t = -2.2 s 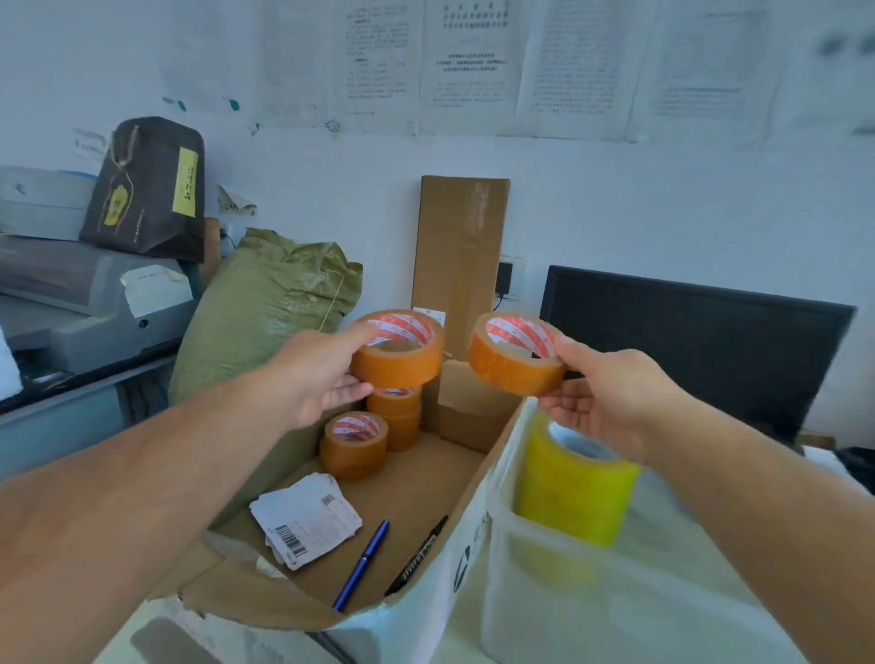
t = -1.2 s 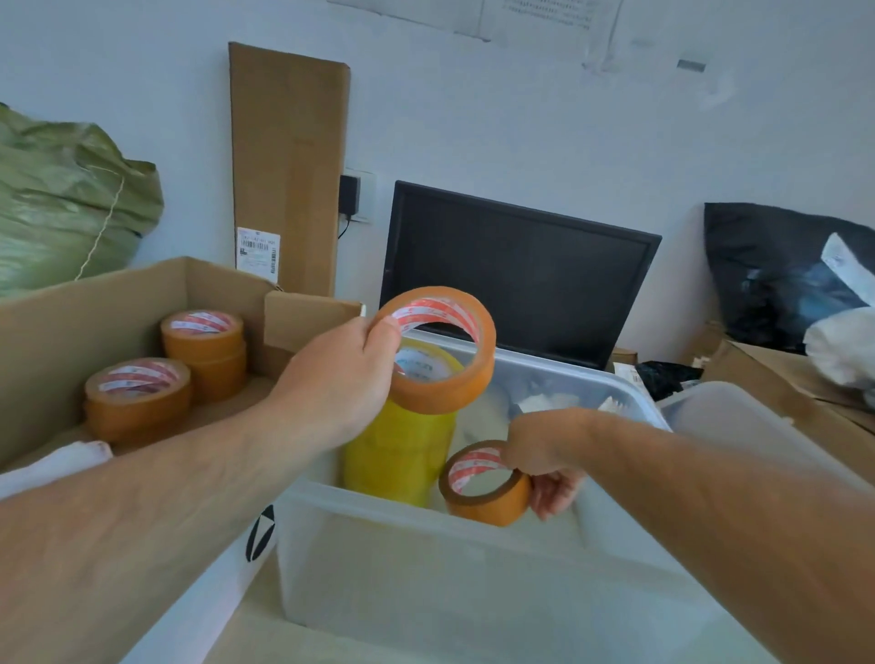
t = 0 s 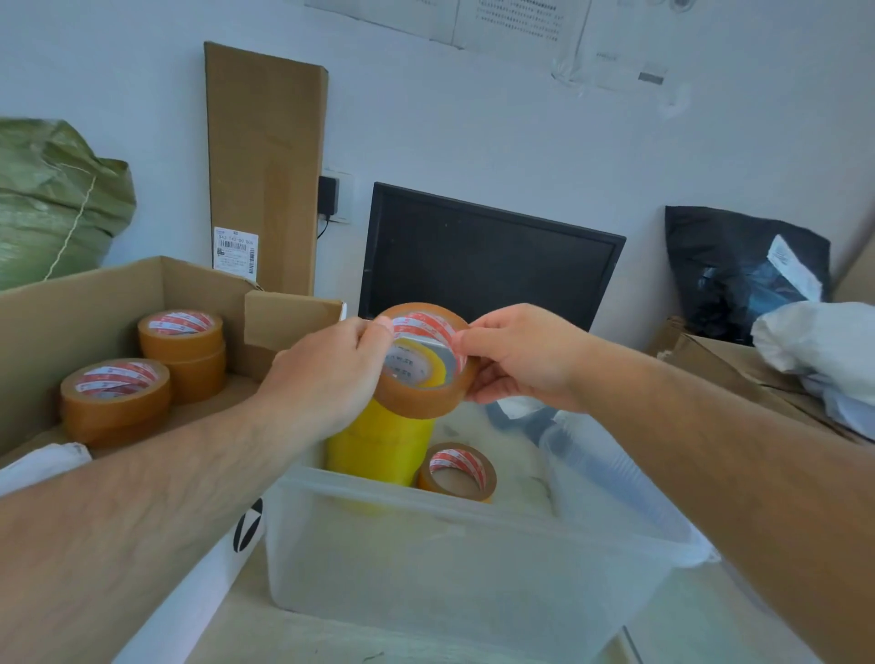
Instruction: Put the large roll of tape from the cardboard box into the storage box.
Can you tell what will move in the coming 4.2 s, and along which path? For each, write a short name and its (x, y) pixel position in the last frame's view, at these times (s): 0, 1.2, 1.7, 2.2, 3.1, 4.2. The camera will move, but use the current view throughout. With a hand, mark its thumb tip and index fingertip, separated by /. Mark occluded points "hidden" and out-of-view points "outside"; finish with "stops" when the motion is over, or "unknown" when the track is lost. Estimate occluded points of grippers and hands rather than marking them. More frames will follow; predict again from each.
orange tape roll: (422, 360) (459, 463) (463, 471) stops
orange tape roll: (116, 393) (116, 393) (116, 393) (116, 393) (109, 386) (174, 341)
orange tape roll: (119, 430) (119, 430) (119, 430) (119, 430) (119, 430) (108, 409)
left hand: (387, 305)/(395, 338) (381, 304)/(393, 337) (350, 284)/(375, 317) (32, 277)/(101, 328) (97, 337)/(88, 382) (86, 359)/(74, 405)
right hand: (454, 341)/(449, 359) (484, 455)/(485, 461) (446, 339)/(441, 352) (218, 289)/(212, 311) (190, 319)/(201, 356) (217, 283)/(237, 286)

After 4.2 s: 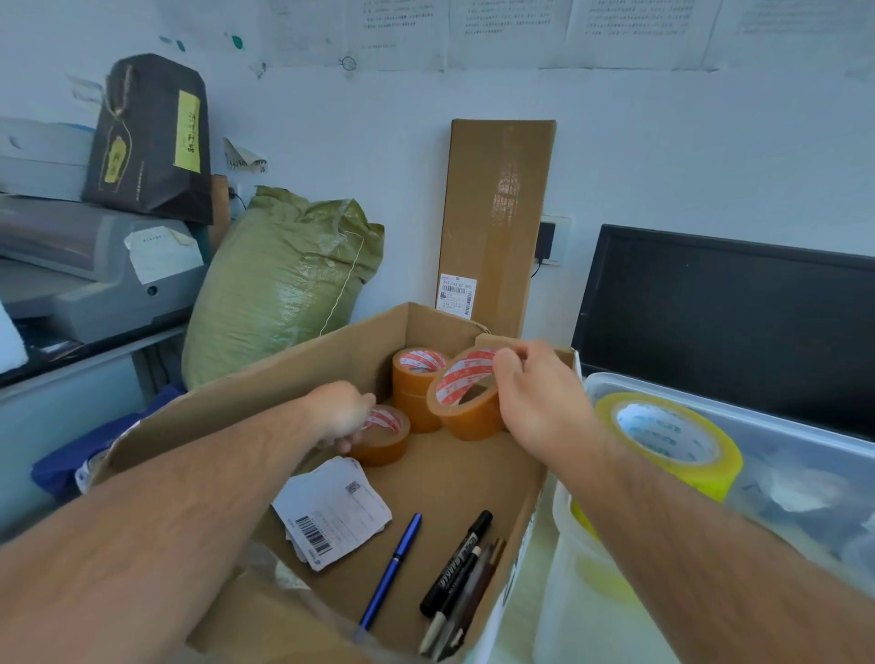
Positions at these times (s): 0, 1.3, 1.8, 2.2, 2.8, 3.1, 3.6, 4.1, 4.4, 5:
orange tape roll: (469, 393) (579, 353) outside (839, 550) (790, 551) (793, 557) (789, 566) stops
orange tape roll: (376, 434) (424, 321) (681, 354) (711, 383) (702, 396) (705, 400) (737, 410) (835, 540) (784, 516) (788, 495)
left hand: (373, 393)/(361, 430) (398, 308)/(391, 300) (647, 329)/(618, 313) (669, 356)/(650, 333) (661, 368)/(641, 348) (664, 370)/(644, 348) (694, 378)/(677, 358) (638, 360)/(622, 414) (632, 379)/(608, 446) (610, 366)/(613, 404)
right hand: (504, 340)/(506, 340) (620, 331)/(596, 339) outside (864, 511)/(869, 541) (816, 529)/(799, 527) (806, 512)/(814, 529) (803, 400)/(772, 415) outside (833, 510)/(844, 548) outside/(869, 469)

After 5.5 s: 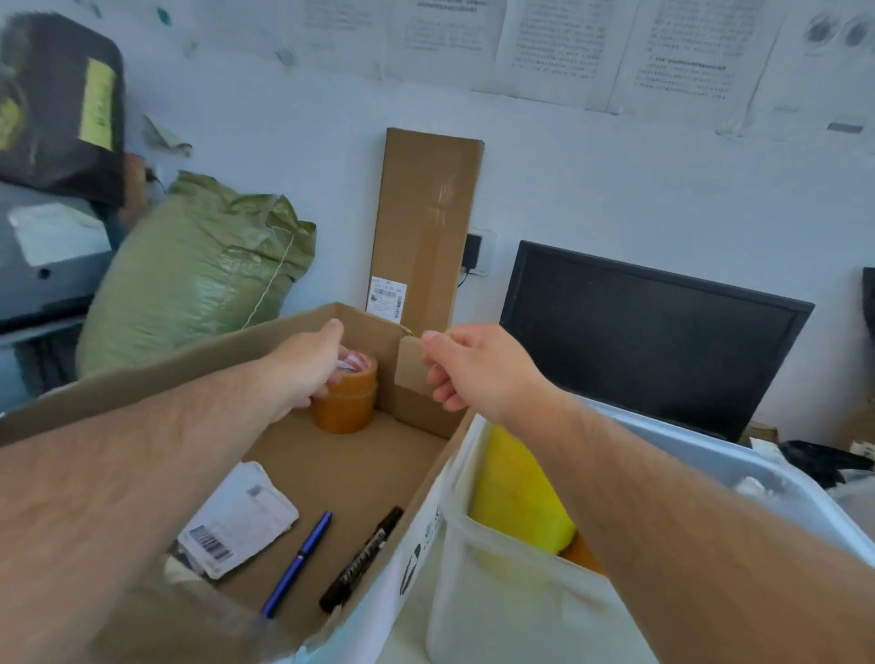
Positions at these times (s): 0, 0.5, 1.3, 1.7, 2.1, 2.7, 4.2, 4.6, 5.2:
orange tape roll: (350, 371) (350, 370) (379, 336) (387, 368) (403, 365) (399, 371) (733, 429) outside (846, 624)
orange tape roll: (346, 398) (346, 398) (346, 398) (346, 398) (346, 398) (345, 388) (572, 384) (658, 412) (622, 436)
left hand: (334, 319)/(349, 352) (347, 334)/(331, 351) (347, 291)/(360, 337) (349, 311)/(380, 365) (331, 307)/(358, 345) (355, 363)/(346, 378) (565, 348)/(552, 390) (656, 407)/(645, 410) (611, 419)/(624, 410)
right hand: (431, 334)/(427, 367) (408, 336)/(397, 382) (413, 318)/(422, 330) (419, 341)/(426, 339) (436, 333)/(453, 324) (431, 337)/(448, 325) (764, 399)/(742, 398) outside (786, 547)/(791, 546)

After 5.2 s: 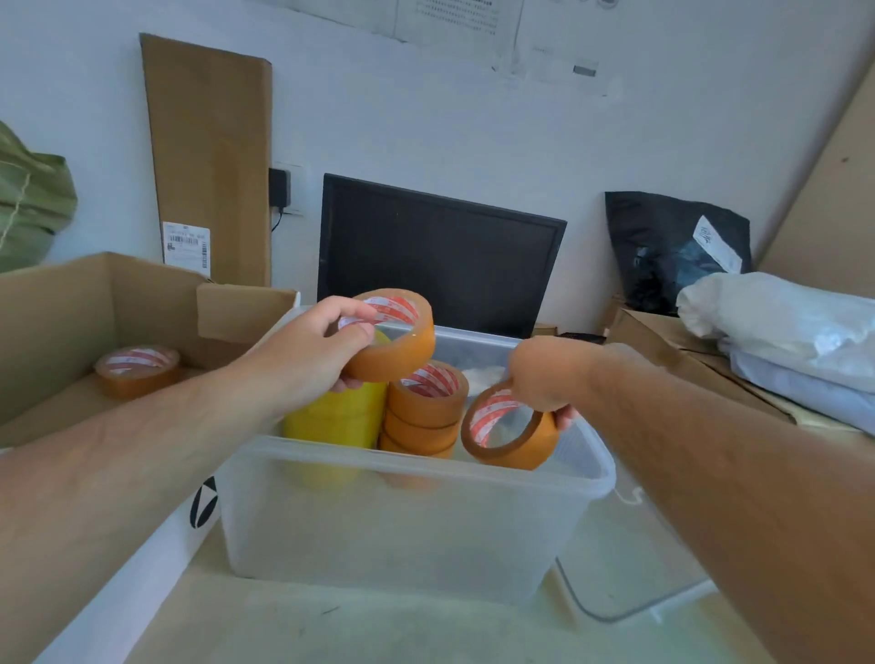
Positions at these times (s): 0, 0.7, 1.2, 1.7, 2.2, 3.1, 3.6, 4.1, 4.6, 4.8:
orange tape roll: (510, 429) (475, 469) (465, 477) (463, 470) (465, 492) stops
orange tape roll: (387, 334) (386, 331) (382, 331) (382, 335) (385, 340) (497, 456) (484, 465) (479, 471) stops
left hand: (367, 318)/(382, 310) (366, 314)/(383, 300) (366, 315)/(383, 300) (364, 315)/(383, 301) (369, 320)/(387, 308) (369, 304)/(396, 300) (369, 305)/(395, 302) (347, 282)/(377, 288) (62, 194)/(116, 217) outside/(0, 270)
right hand: (507, 395)/(515, 395) (473, 442)/(481, 443) (483, 526)/(478, 524) (470, 511)/(478, 506) (461, 328)/(462, 358) (498, 428)/(489, 426) (483, 438)/(483, 430) (461, 369)/(475, 383) (255, 299)/(266, 328) (145, 289)/(174, 324)

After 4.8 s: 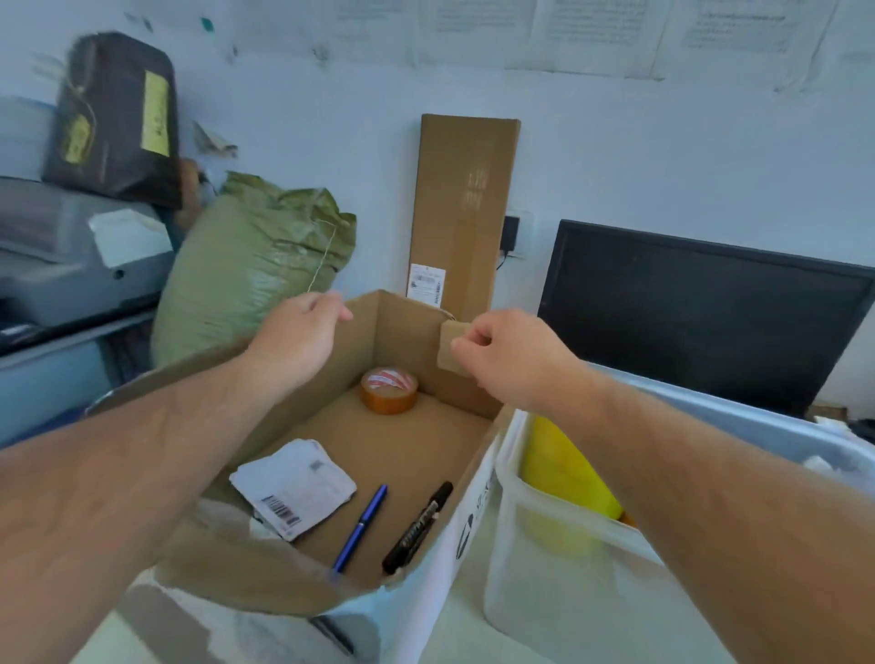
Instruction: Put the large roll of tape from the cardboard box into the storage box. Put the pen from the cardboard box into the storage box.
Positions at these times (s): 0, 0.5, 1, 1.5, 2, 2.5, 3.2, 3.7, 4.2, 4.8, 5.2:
orange tape roll: (390, 389) (390, 389) (392, 406) (436, 318) (747, 378) (869, 536) (822, 574) (820, 582) (820, 582) hidden hidden
left hand: (335, 291)/(357, 314) (392, 395)/(376, 388) (400, 423)/(375, 418) (439, 336)/(410, 347) (762, 414)/(701, 406) (653, 374)/(623, 398) (651, 386)/(612, 401) (650, 385)/(603, 394) (564, 316)/(566, 349) (332, 334)/(361, 381) (365, 415)/(344, 471)
right hand: (459, 339)/(474, 372) (422, 342)/(437, 382) (437, 323)/(442, 372) (498, 279)/(499, 321) (738, 344)/(741, 392) (839, 476)/(853, 501) (774, 505)/(774, 498) (784, 510)/(771, 493) (684, 410)/(675, 431) (443, 353)/(452, 380) (399, 367)/(417, 403)

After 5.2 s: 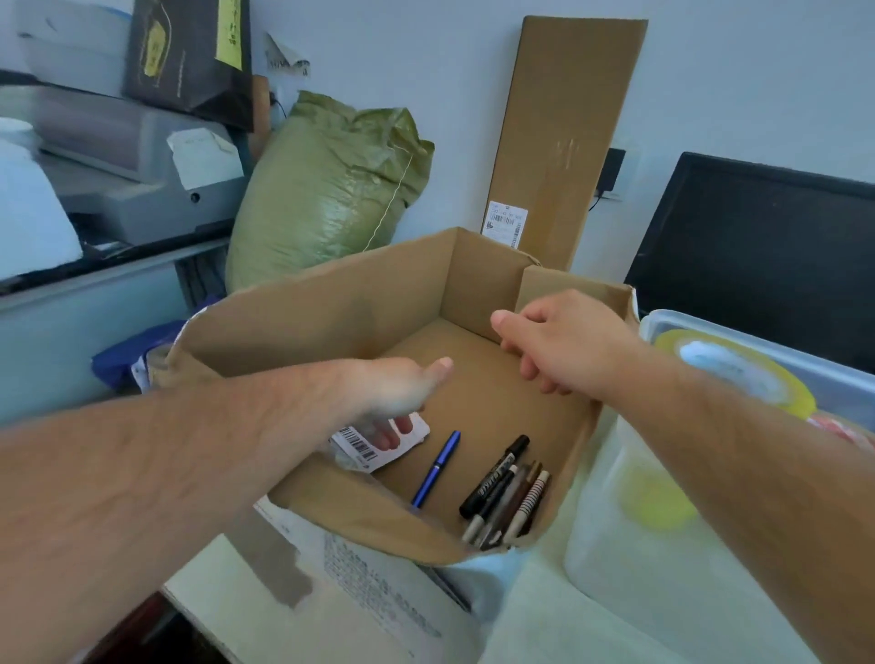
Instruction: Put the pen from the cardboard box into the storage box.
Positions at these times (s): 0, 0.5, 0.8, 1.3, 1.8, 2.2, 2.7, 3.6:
bunch of pens: (470, 475) (487, 492) (499, 493) (507, 496) (506, 485) (490, 442) (501, 401) (649, 229)
left hand: (449, 357)/(420, 412) (526, 463)/(489, 475) (527, 484)/(498, 491) (531, 501)/(513, 498) (547, 495)/(528, 503) (515, 443)/(508, 453) (524, 406)/(534, 410) (610, 185)/(648, 222)
right hand: (500, 307)/(512, 348) (529, 274)/(525, 328) (536, 268)/(526, 324) (538, 267)/(529, 325) (540, 266)/(528, 324) (561, 256)/(538, 315) (574, 242)/(547, 287) (648, 268)/(592, 322)

